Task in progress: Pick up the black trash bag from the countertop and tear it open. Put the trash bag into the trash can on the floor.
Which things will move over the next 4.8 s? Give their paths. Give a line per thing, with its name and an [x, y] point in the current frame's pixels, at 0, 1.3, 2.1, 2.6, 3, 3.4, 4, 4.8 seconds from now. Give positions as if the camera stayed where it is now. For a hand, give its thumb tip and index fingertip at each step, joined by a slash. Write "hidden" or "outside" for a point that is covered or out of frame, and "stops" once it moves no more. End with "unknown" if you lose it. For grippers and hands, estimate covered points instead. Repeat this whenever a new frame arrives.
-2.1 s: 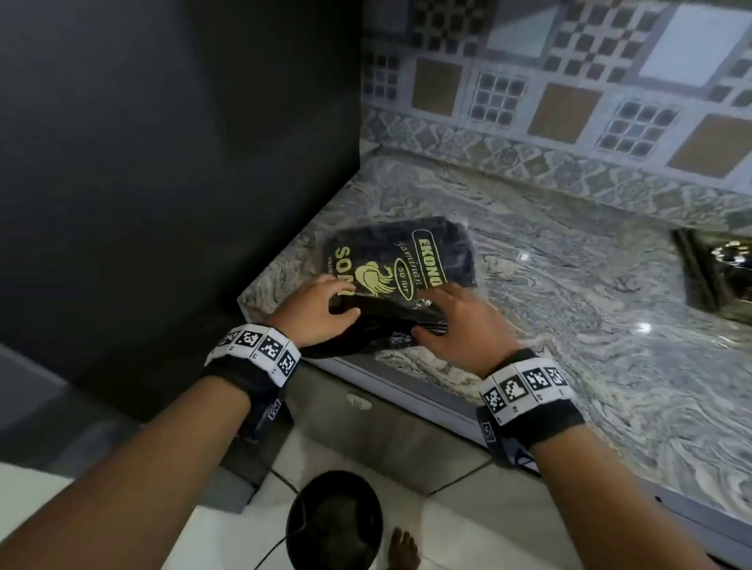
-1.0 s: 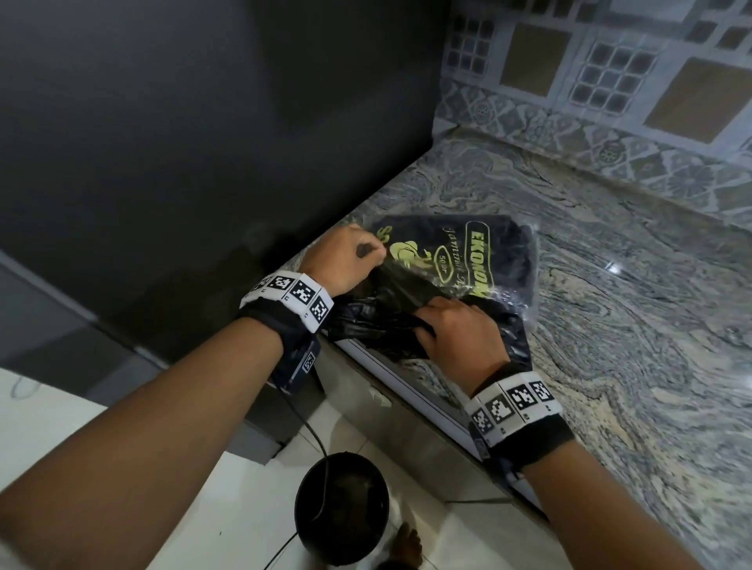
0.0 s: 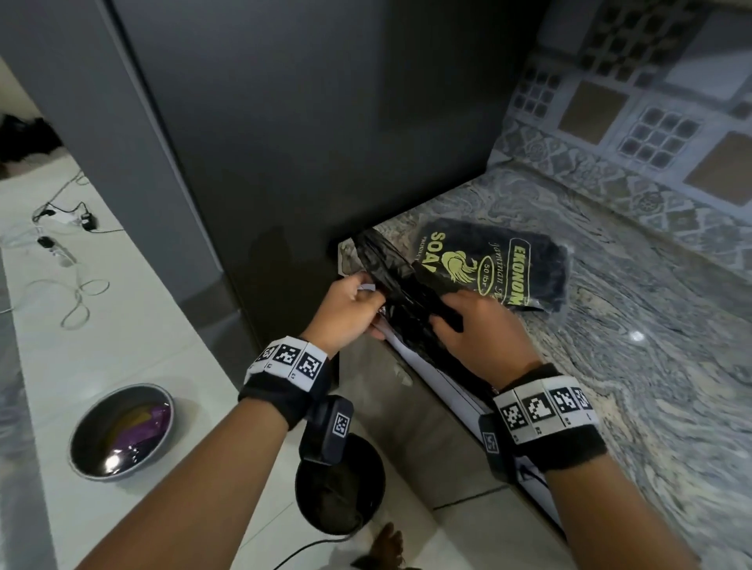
black plastic trash bag: [411, 306] [238, 395] [312, 396] [312, 421] [310, 456] [321, 455] [332, 459] [330, 479]
left hand: [386, 293]/[390, 288] [212, 359]/[217, 363] [262, 408]/[265, 407] [256, 441]/[261, 435] [241, 481]/[249, 470] [272, 489]/[280, 477] [301, 477]/[304, 480] [280, 500]/[270, 505]
right hand: [431, 315]/[432, 305] [260, 358]/[272, 357] [351, 376]/[347, 367] [350, 355]/[354, 369] [362, 393]/[360, 390] [369, 425]/[366, 422] [353, 431]/[357, 434] [360, 444]/[376, 446]

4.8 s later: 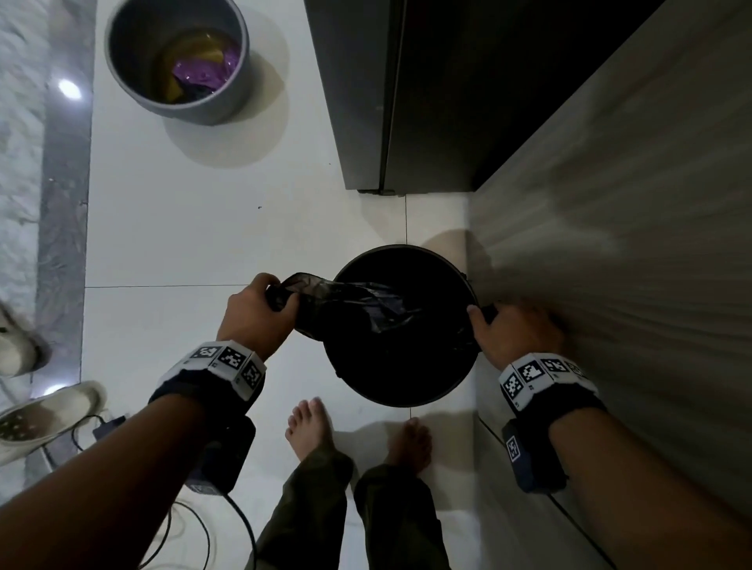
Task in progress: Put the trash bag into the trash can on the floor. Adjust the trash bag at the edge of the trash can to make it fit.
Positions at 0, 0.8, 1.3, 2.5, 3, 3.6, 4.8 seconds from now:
black plastic trash bag: [388, 320] [399, 324] [399, 331] [397, 291] [398, 306] [401, 326] [399, 341]
left hand: [296, 293]/[282, 285] [327, 298]/[319, 304] [334, 329]/[337, 306] [337, 262]/[326, 242] [360, 282]/[339, 292] [341, 343]/[319, 320] [336, 384]/[342, 387]
right hand: [470, 307]/[491, 327] [502, 331]/[484, 325] [478, 338]/[478, 333] [452, 271]/[472, 244] [454, 278]/[464, 305] [483, 351]/[479, 323] [450, 399]/[448, 387]

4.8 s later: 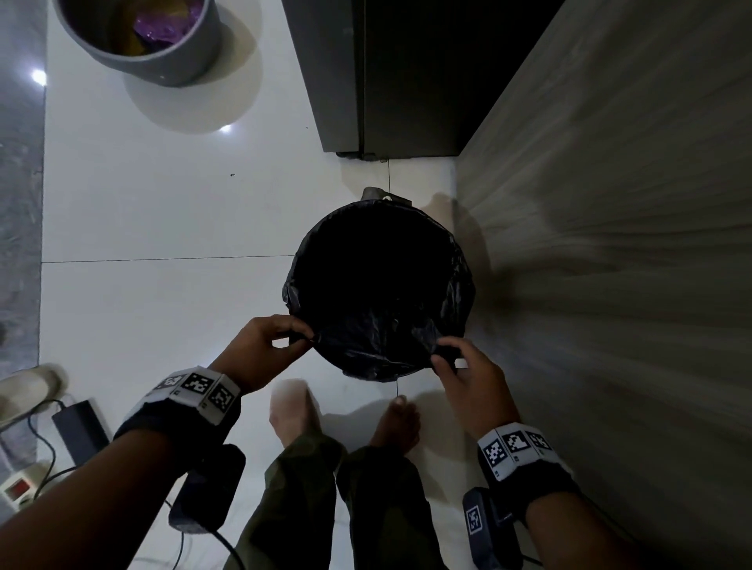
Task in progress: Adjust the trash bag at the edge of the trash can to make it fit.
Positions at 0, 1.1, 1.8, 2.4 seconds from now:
left hand: [310, 343]/[315, 345] [313, 341]/[310, 335] [337, 325]/[337, 288] [363, 317]/[363, 304]
right hand: [435, 357]/[433, 344] [441, 355]/[439, 357] [409, 277]/[417, 268] [463, 287]/[478, 254]

